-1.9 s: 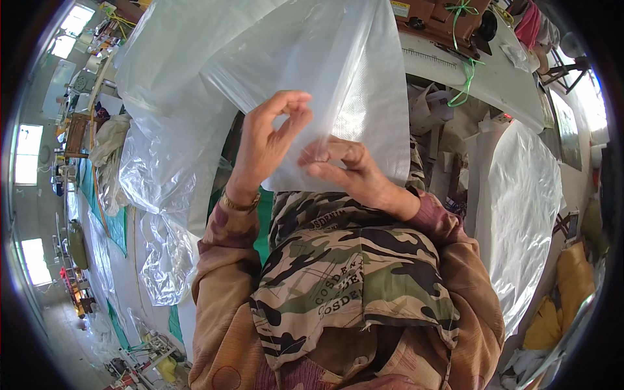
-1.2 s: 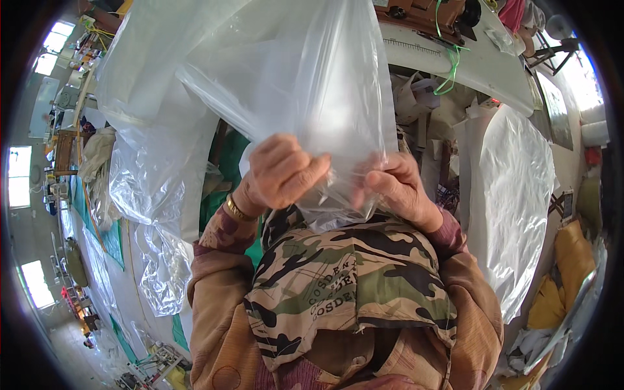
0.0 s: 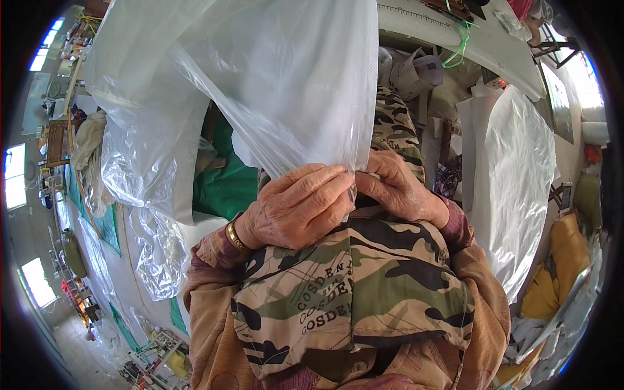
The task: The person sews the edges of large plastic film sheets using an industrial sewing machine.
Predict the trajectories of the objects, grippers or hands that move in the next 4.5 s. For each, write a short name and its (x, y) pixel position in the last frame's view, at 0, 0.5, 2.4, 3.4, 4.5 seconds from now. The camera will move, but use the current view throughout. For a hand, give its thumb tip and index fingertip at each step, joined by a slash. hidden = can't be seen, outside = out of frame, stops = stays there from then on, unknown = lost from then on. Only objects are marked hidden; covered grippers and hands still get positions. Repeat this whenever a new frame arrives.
large white plastic sheet with clear film liner: (239, 58) (241, 54) (214, 81) (224, 77) (225, 71)
left hand: (342, 202)/(343, 193) (343, 207)/(342, 199) (229, 156)/(298, 146) (272, 128)/(300, 120) (316, 139)/(314, 126)
right hand: (352, 183)/(336, 175) (357, 175)/(338, 178) (300, 154)/(300, 171) (305, 157)/(312, 162) (317, 173)/(332, 169)

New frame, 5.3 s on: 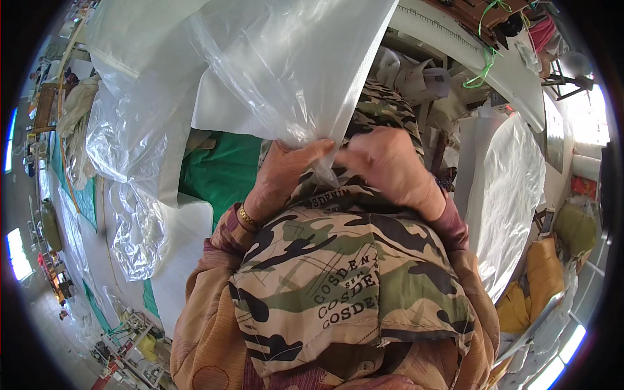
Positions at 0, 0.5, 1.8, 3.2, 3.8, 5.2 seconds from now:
large white plastic sheet with clear film liner: (244, 49) (230, 62) (236, 45) outside outside outside
left hand: (329, 141)/(331, 131) (298, 190)/(306, 191) (317, 183)/(324, 170) (344, 108)/(355, 107) (386, 14)/(393, 12) outside
right hand: (339, 165)/(351, 163) (332, 123)/(325, 128) (327, 120)/(312, 128) outside outside outside

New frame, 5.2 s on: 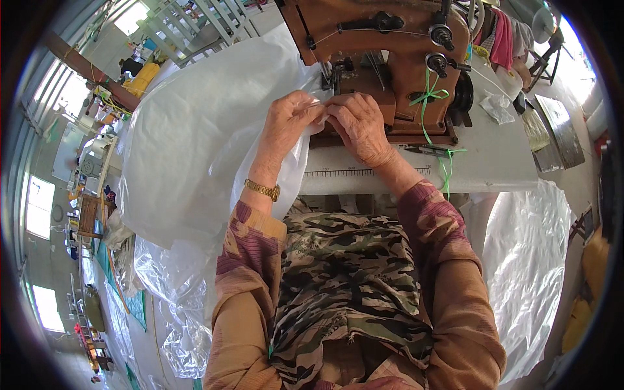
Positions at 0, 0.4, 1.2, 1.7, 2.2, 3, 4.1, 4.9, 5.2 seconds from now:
left hand: (321, 105)/(318, 112) (322, 112)/(317, 105) (317, 112)/(314, 112) (325, 107)/(318, 105) (318, 110)/(314, 102) (309, 111)/(316, 105) (313, 95)/(317, 92) (315, 93)/(320, 88) (314, 93)/(316, 93)
right hand: (331, 122)/(330, 110) (331, 120)/(327, 106) (334, 115)/(333, 106) (339, 115)/(332, 99) (335, 117)/(333, 101) (332, 117)/(332, 101) (326, 115)/(340, 89) stops

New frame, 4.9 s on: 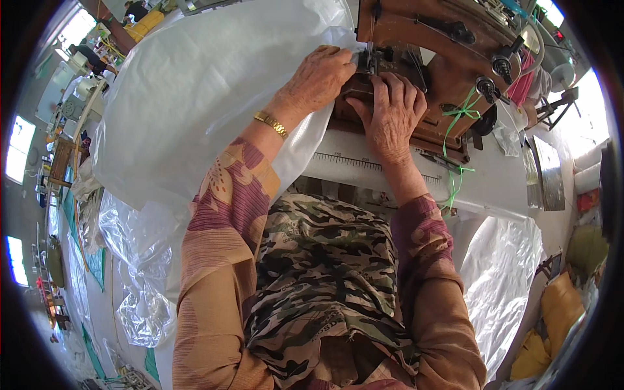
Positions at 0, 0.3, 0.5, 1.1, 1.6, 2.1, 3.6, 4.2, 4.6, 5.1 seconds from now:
large white plastic sheet with clear film liner: (205, 102) (200, 102) (194, 107) (184, 113) stops
left hand: (345, 71)/(352, 68) (344, 71)/(345, 72) (348, 76)/(356, 72) (306, 224)/(306, 209) (305, 200)/(296, 191) (280, 205)/(278, 209) (315, 205)/(308, 190) stops
right hand: (352, 100)/(376, 77) (353, 97)/(374, 73) (359, 100)/(379, 76) (359, 89)/(377, 70) (354, 91)/(372, 69) (359, 94)/(380, 73) (359, 95)/(377, 74) (361, 95)/(381, 74) stops

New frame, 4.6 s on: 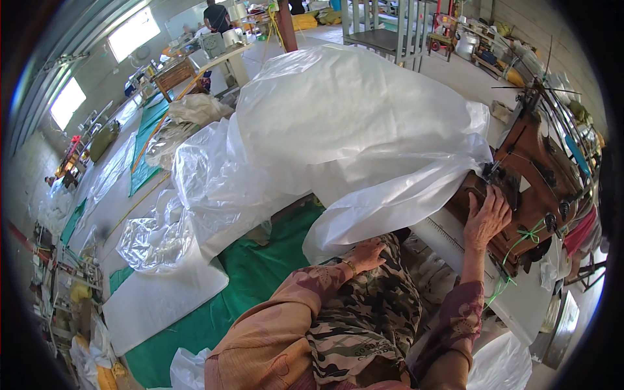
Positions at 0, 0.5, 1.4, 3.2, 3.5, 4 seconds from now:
left hand: (383, 261)/(383, 246) (383, 261)/(383, 247) (382, 261)/(382, 247) (381, 258)/(381, 246) (382, 260)/(382, 245) (407, 273)/(419, 266)
right hand: (473, 193)/(491, 184) (474, 193)/(492, 185) (473, 193)/(491, 184) (473, 192)/(490, 183) (474, 193)/(491, 183) (409, 278)/(407, 250)

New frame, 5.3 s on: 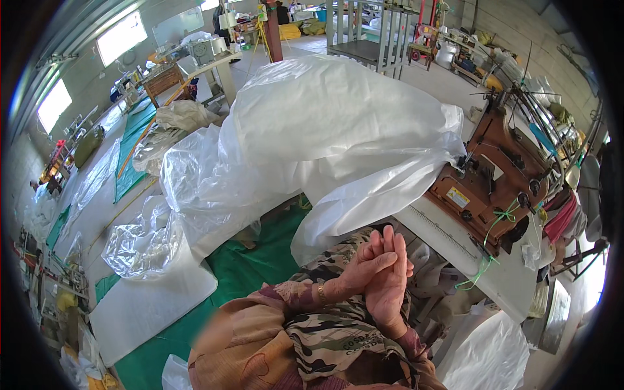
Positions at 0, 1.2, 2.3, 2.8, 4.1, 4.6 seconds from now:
large white plastic sheet with clear film liner: (327, 127) (327, 127) (339, 140) (326, 146) (301, 170) (298, 164)
left hand: (391, 257)/(403, 250) (392, 257)/(396, 250) (304, 116)/(286, 100) (263, 135)/(266, 136) (278, 212)/(271, 214) (297, 245)/(292, 238)
right hand: (404, 288)/(399, 232) (402, 269)/(423, 226) (426, 207)/(430, 209) (417, 200)/(422, 205) (475, 119)/(480, 113) (488, 84)/(490, 81)

